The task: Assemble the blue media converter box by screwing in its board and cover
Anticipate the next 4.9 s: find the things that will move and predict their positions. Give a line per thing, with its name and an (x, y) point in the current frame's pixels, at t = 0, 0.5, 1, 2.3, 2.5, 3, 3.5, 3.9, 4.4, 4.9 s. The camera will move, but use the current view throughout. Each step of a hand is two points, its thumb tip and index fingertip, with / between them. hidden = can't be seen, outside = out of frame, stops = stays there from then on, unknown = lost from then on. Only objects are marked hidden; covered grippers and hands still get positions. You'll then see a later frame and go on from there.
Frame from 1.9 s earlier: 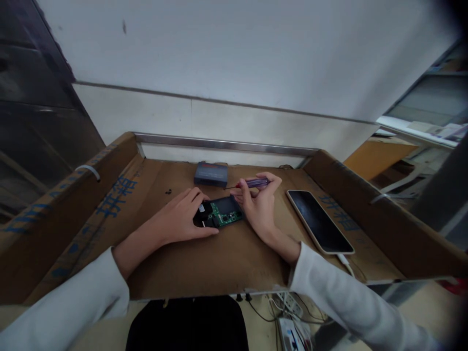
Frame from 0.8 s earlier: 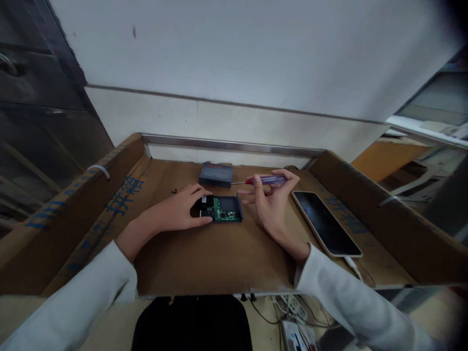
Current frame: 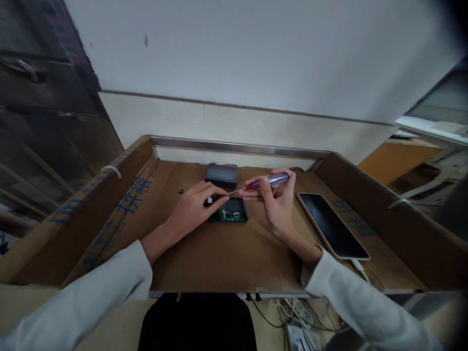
purple and red screwdriver: (262, 182) (262, 188) (264, 189) (272, 189) (264, 194) (260, 195) (258, 194) (248, 195) stops
left hand: (227, 198)/(226, 197) (227, 201)/(226, 198) (227, 197)/(224, 198) (226, 225)/(226, 192) (224, 227)/(222, 196) (223, 224)/(220, 198) stops
right hand: (262, 177)/(271, 175) (257, 186)/(272, 180) (258, 188)/(275, 184) (267, 187)/(275, 177) (254, 195)/(263, 185) (252, 196)/(260, 187) (247, 199)/(256, 179) (255, 192)/(242, 180) (240, 175)/(246, 183) (231, 184)/(249, 189)

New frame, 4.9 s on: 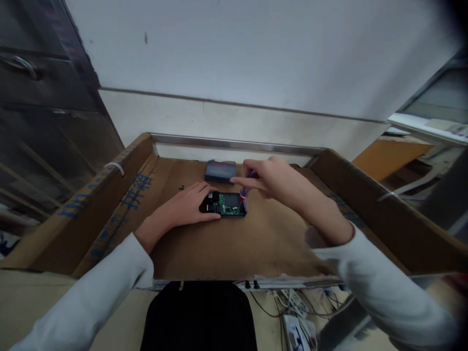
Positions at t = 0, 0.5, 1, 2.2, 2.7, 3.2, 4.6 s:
left hand: (221, 215)/(218, 195) (221, 217)/(218, 194) (220, 219)/(219, 193) (204, 186)/(202, 187) (213, 169)/(213, 174) (208, 172)/(210, 175) (209, 173)/(211, 176)
right hand: (231, 179)/(247, 184) (240, 186)/(245, 188) (237, 178)/(239, 185) (234, 175)/(253, 186) (233, 177)/(242, 178) (244, 190)/(247, 193) (240, 185)/(244, 190)

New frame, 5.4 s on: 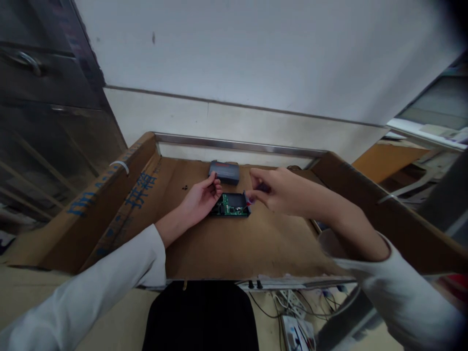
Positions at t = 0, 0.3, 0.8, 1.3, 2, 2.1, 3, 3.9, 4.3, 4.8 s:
purple and red screwdriver: (253, 196) (253, 193) (256, 196) (258, 177) (256, 175) (256, 176) (269, 156) (261, 165) stops
left hand: (214, 174)/(217, 176) (214, 174)/(217, 176) (213, 174)/(216, 176) (215, 173)/(217, 177) (217, 171)/(217, 176) (216, 171)/(217, 175) (221, 169)/(232, 176) (178, 180)/(178, 183) (178, 183)/(180, 185) (186, 188)/(186, 190)
right hand: (250, 192)/(256, 195) (238, 171)/(259, 187) (254, 193)/(259, 197) (256, 181)/(254, 176) (252, 180)/(250, 175) (252, 181)/(249, 175) (277, 143)/(278, 150) (260, 165)/(265, 162) (258, 167)/(263, 165) (259, 168)/(263, 167)

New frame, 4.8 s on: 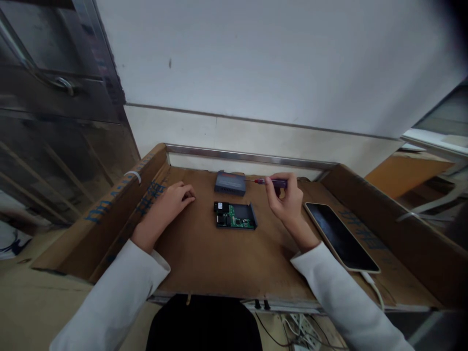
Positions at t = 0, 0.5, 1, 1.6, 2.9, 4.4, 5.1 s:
purple and red screwdriver: (267, 181) (268, 182) (278, 187) (262, 194) (255, 200) (232, 186) (230, 189)
tiny screw: hidden (196, 184) (221, 194) (221, 198) (223, 201) hidden hidden
left hand: (193, 198)/(193, 199) (195, 185)/(194, 185) (219, 200)/(215, 190) (217, 201)/(215, 189) (219, 204)/(223, 195) (230, 230)/(229, 207) (231, 229)/(228, 206)
right hand: (266, 181)/(270, 180) (267, 181)/(273, 180) (291, 184)/(293, 184) (268, 194)/(270, 191) (254, 201)/(258, 198) (222, 192)/(225, 188) (215, 178)/(233, 187)

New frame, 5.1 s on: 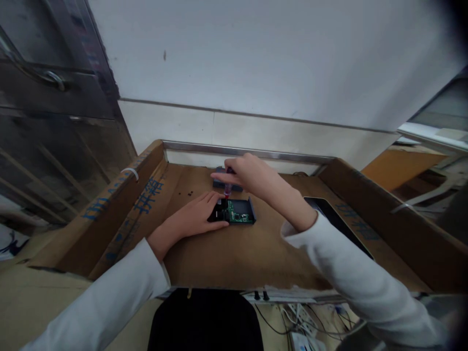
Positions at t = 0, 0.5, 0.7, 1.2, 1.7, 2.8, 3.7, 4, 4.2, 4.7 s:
purple and red screwdriver: (228, 184) (228, 183) (230, 189) (230, 185) (232, 186) stops
right hand: (213, 173)/(232, 182) (222, 178)/(223, 180) (211, 172)/(234, 181) (223, 180)/(226, 182) (232, 183)/(226, 181) (220, 175)/(236, 179) (229, 185)/(233, 181) (229, 190)/(231, 186) (221, 177)/(243, 184) (234, 187)/(233, 185)

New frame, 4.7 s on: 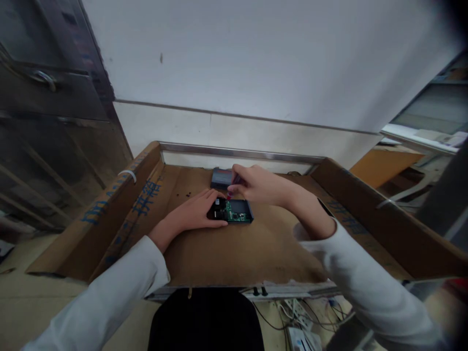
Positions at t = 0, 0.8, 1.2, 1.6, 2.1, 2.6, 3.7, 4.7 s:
blue converter base with green circuit board: (230, 211) (230, 210) (230, 210) (230, 210) (232, 211) (249, 214) (282, 205) (252, 193)
blue metal converter cover: (223, 178) (223, 178) (223, 178) (223, 178) (223, 178) (223, 178) hidden (230, 198)
purple and red screwdriver: (233, 186) (230, 186) (233, 189) (240, 195) (271, 196) (286, 201) hidden hidden
left hand: (228, 225)/(226, 202) (227, 224)/(225, 202) (227, 224)/(225, 202) (227, 224)/(226, 202) (228, 225)/(229, 199) (235, 224)/(245, 200) unknown
right hand: (233, 187)/(231, 185) (216, 184)/(228, 184) (226, 180)/(233, 178) (236, 183)/(249, 195) (277, 195)/(280, 197) (259, 201)/(245, 219) (280, 219)/(280, 201) (261, 192)/(265, 176)

